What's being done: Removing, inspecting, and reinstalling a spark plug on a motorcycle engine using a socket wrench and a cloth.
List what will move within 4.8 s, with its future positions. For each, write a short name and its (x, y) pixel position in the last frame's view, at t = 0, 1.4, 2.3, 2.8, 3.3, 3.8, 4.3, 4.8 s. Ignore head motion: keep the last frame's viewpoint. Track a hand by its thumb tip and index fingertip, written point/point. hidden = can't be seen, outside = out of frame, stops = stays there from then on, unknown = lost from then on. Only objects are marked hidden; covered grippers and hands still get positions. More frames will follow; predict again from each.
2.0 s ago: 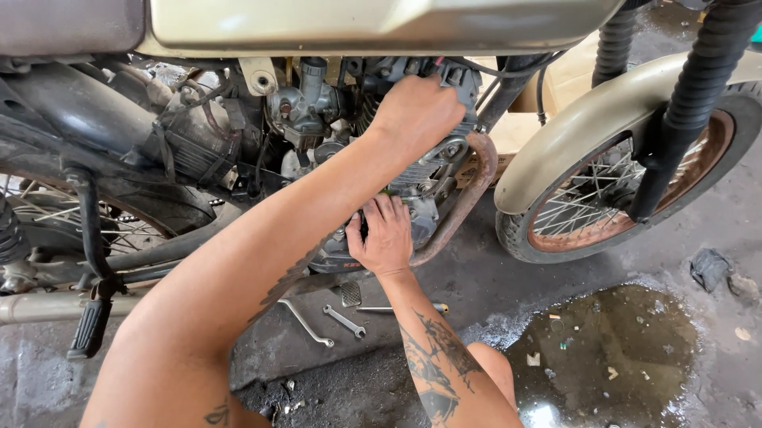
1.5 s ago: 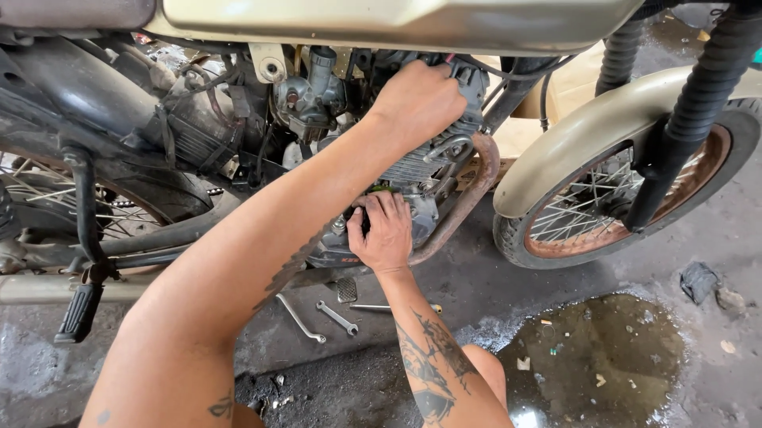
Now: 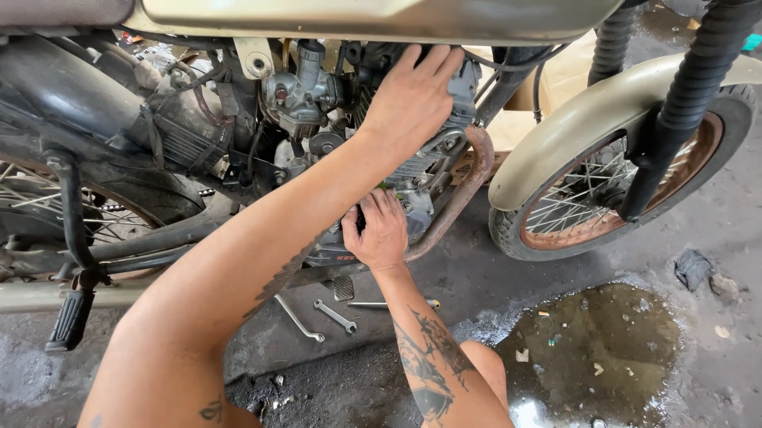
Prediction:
left hand: (417, 112)/(416, 112) (409, 112)/(411, 112) (417, 113)/(428, 102) (415, 118)/(413, 116) (416, 105)/(423, 95) (411, 112)/(414, 100) (412, 115)/(408, 112) (406, 109)/(426, 95)

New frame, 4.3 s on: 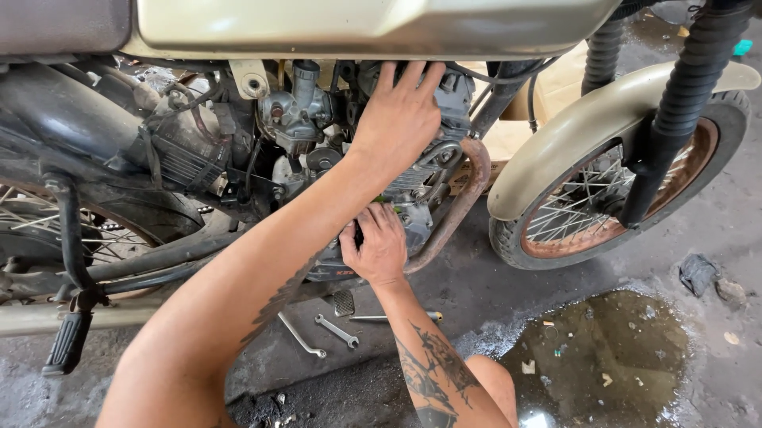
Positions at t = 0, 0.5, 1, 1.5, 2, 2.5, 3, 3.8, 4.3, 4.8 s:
left hand: (408, 130)/(404, 128) (402, 125)/(421, 110) (407, 153)/(420, 145) (345, 212)/(321, 189) (351, 206)/(331, 196) (352, 208)/(334, 202) (352, 210)/(334, 202) (351, 208)/(336, 203) (352, 208)/(333, 198) (353, 208)/(332, 198)
right hand: (352, 222)/(354, 214) (352, 220)/(354, 216) (352, 223)/(353, 211) (375, 222)/(363, 219) (425, 121)/(420, 116) (418, 119)/(420, 115) (425, 123)/(424, 116) (425, 119)/(424, 116) (424, 121)/(424, 118) (413, 129)/(419, 119)

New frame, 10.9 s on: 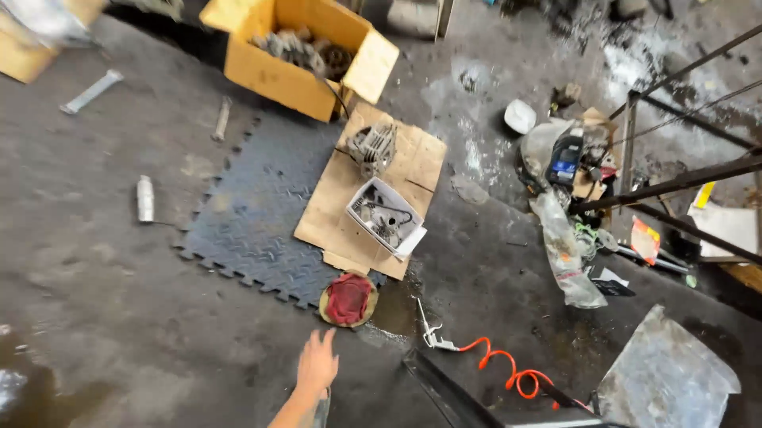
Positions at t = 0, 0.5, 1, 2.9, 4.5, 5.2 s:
red and olive cloth: (348, 300) (351, 302) outside hidden hidden hidden
left hand: (336, 357)/(333, 333) (342, 306)/(344, 303) outside unknown

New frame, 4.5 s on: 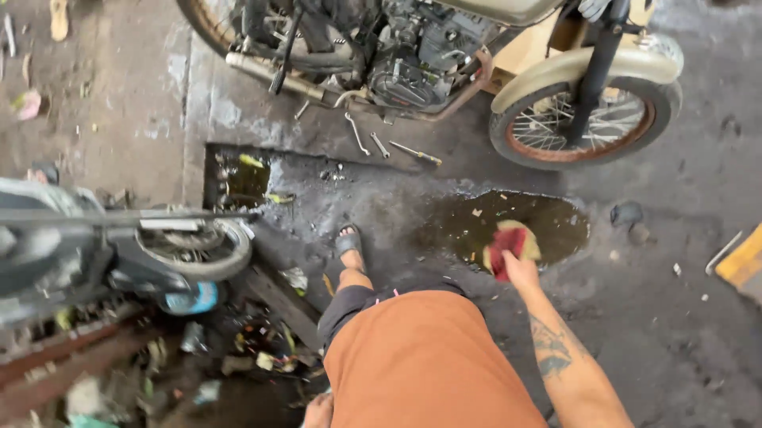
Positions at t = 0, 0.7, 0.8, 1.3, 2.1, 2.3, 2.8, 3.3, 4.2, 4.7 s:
red and olive cloth: (511, 248) (423, 180) (413, 145) (392, 49) (404, 52) (391, 48) (416, 38) (413, 15) (405, 34) (402, 37)
right hand: (505, 259)/(507, 238) (418, 169)/(432, 177) (413, 130)/(422, 148) (387, 61)/(391, 50) (417, 57)/(417, 51) (385, 54)/(389, 53) (423, 43)/(424, 34) (411, 25)/(416, 25) (413, 34)/(407, 34) (413, 26)/(409, 25)

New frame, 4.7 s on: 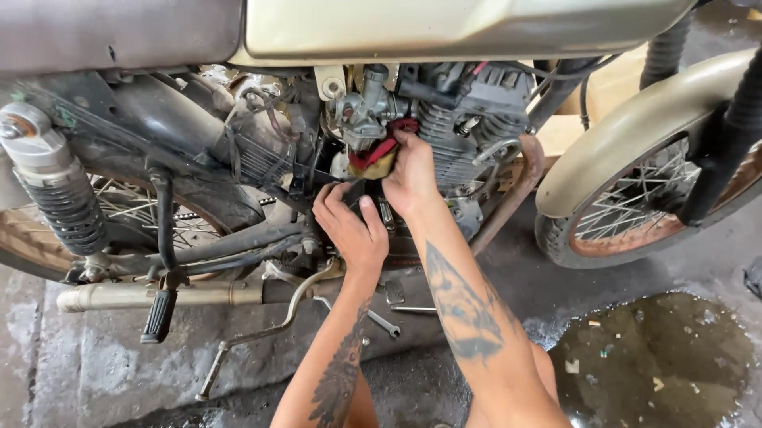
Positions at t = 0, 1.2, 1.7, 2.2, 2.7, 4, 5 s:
red and olive cloth: (380, 151) (448, 159) (395, 141) (385, 121) (495, 233) (510, 171) (508, 165)
left hand: (364, 195)/(348, 183) (365, 191)/(351, 182) (374, 189)/(362, 184) (374, 188)/(363, 184) (372, 189)/(364, 188) (371, 190)/(364, 191) (371, 190)/(364, 194)
right hand: (396, 126)/(385, 130) (460, 179)/(461, 160) (396, 174)/(394, 148) (399, 129)/(396, 105) (510, 193)/(485, 198) (479, 120)/(494, 117) (478, 117)/(499, 111)

